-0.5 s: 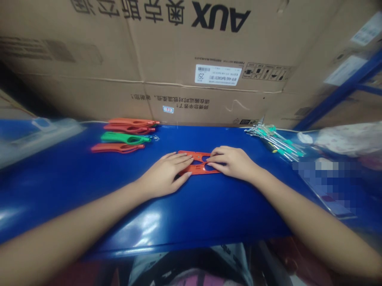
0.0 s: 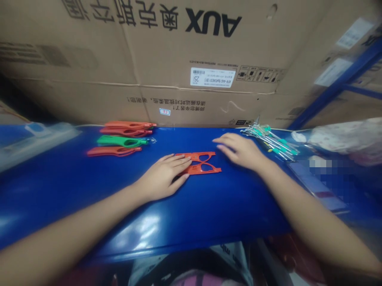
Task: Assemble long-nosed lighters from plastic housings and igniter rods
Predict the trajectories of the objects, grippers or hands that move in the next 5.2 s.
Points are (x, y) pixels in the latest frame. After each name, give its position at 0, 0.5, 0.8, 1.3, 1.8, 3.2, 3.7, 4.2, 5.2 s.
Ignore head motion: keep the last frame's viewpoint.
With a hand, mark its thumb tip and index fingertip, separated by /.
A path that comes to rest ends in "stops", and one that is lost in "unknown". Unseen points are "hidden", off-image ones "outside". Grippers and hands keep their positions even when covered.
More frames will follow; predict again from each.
metal igniter rod with green collar: hidden hidden (260, 123) (214, 154) (210, 160) (214, 172) (214, 172) (210, 170) (207, 175)
left hand: (188, 176)/(194, 164) (187, 175)/(194, 168) (184, 175)/(192, 171) (185, 170)/(188, 165) (185, 166)/(184, 164) (188, 172)/(193, 170) (189, 173)/(193, 171) (189, 173)/(193, 171) (192, 173)/(196, 171)

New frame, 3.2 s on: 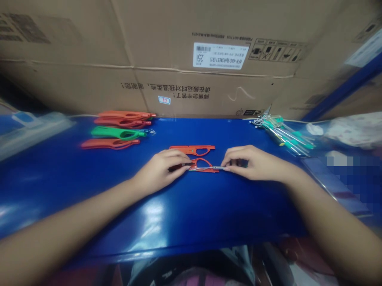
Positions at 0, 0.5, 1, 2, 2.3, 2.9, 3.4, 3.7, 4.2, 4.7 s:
metal igniter rod with green collar: (218, 168) (219, 168) (214, 166) (211, 171) (211, 172) (213, 170) (219, 170) stops
left hand: (189, 167)/(195, 165) (191, 169)/(195, 166) (191, 169)/(195, 167) (194, 169)/(198, 167) (197, 170)/(200, 168) (192, 182)/(197, 167) (189, 176)/(195, 168) (189, 176)/(195, 170) (189, 174)/(197, 169) (190, 173)/(198, 167)
right hand: (227, 169)/(224, 171) (228, 169)/(223, 172) (217, 168)/(212, 163) (216, 170)/(214, 171) (217, 169)/(216, 172) (217, 169)/(215, 171) (223, 166)/(220, 164) (226, 171)/(227, 172) (223, 172)/(227, 171) (223, 168)/(226, 171)

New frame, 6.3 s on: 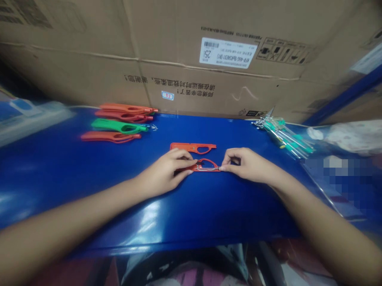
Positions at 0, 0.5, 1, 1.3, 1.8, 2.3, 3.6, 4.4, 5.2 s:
metal igniter rod with green collar: (219, 168) (215, 168) (213, 168) (212, 168) (211, 169) (210, 169) (213, 167) (214, 167) (218, 166)
right hand: (219, 167)/(225, 169) (218, 168)/(213, 167) (215, 170)/(211, 169) (214, 170)/(209, 170) (214, 172)/(209, 171) (212, 174)/(213, 174) (212, 171)/(211, 169) (213, 171)/(212, 170) (217, 164)/(214, 161)

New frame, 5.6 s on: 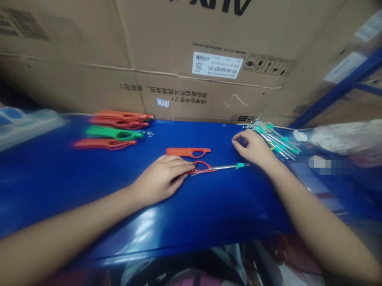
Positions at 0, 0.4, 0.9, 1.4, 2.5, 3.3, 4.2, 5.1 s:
red lighter housing base half: (195, 168) (193, 169) (193, 170) (193, 170) (192, 170) (192, 169) (190, 171) (186, 177)
metal igniter rod with green collar: (221, 168) (221, 168) (221, 170) (222, 170) (223, 169) (222, 168) (219, 170) (204, 178)
small green plastic trigger: hidden hidden hidden hidden (228, 143) (218, 154) (210, 159) (196, 173)
right hand: (233, 142)/(232, 142) (238, 139)/(236, 139) (262, 130)/(260, 127) (261, 131)/(261, 132) (217, 142)/(227, 140) (212, 148)/(220, 151) (215, 161)/(215, 163) (204, 175)/(205, 179)

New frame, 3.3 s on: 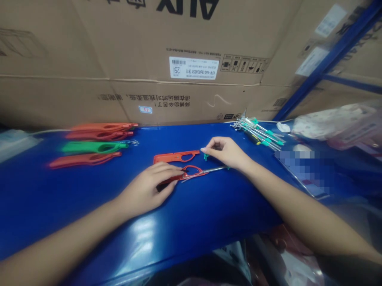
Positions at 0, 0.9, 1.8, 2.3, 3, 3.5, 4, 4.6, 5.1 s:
red lighter housing base half: (181, 175) (179, 178) (175, 184) (175, 185) (175, 185) (180, 183) (176, 183) (177, 182) (178, 179)
metal igniter rod with green collar: (211, 170) (209, 172) (195, 182) hidden hidden hidden (200, 178) (204, 178) (211, 175)
small green plastic trigger: (206, 156) (199, 162) (187, 179) (186, 179) (186, 179) (189, 180) stops
left hand: (176, 182)/(187, 175) (177, 182)/(182, 175) (178, 188)/(183, 180) (178, 188)/(183, 180) (178, 187)/(182, 179) (176, 188)/(189, 177) (177, 190)/(188, 180) (174, 190)/(188, 180) (170, 187)/(188, 178)
right hand: (199, 151)/(207, 152) (204, 164)/(205, 165) (194, 179)/(195, 183) (193, 180)/(194, 184) (194, 182)/(195, 185) (196, 183)/(197, 185) (194, 179)/(195, 183) (193, 175)/(199, 180) (249, 124)/(250, 119)

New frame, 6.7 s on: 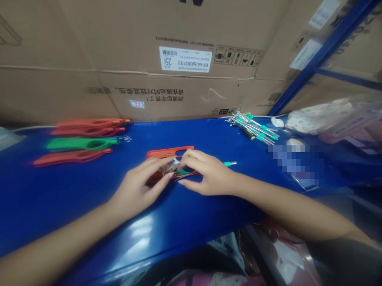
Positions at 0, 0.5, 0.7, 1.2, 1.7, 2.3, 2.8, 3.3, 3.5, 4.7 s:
left hand: (170, 176)/(174, 162) (170, 177)/(173, 169) (171, 177)/(173, 170) (170, 177)/(173, 168) (169, 175)/(172, 168) (162, 164)/(169, 166) (169, 169)/(174, 170) (171, 171)/(174, 170) (170, 171)/(175, 170) (172, 174)/(177, 173)
right hand: (182, 183)/(179, 173) (186, 178)/(183, 174) (185, 178)/(183, 175) (185, 181)/(180, 179) (184, 177)/(185, 176) (179, 174)/(183, 174) stops

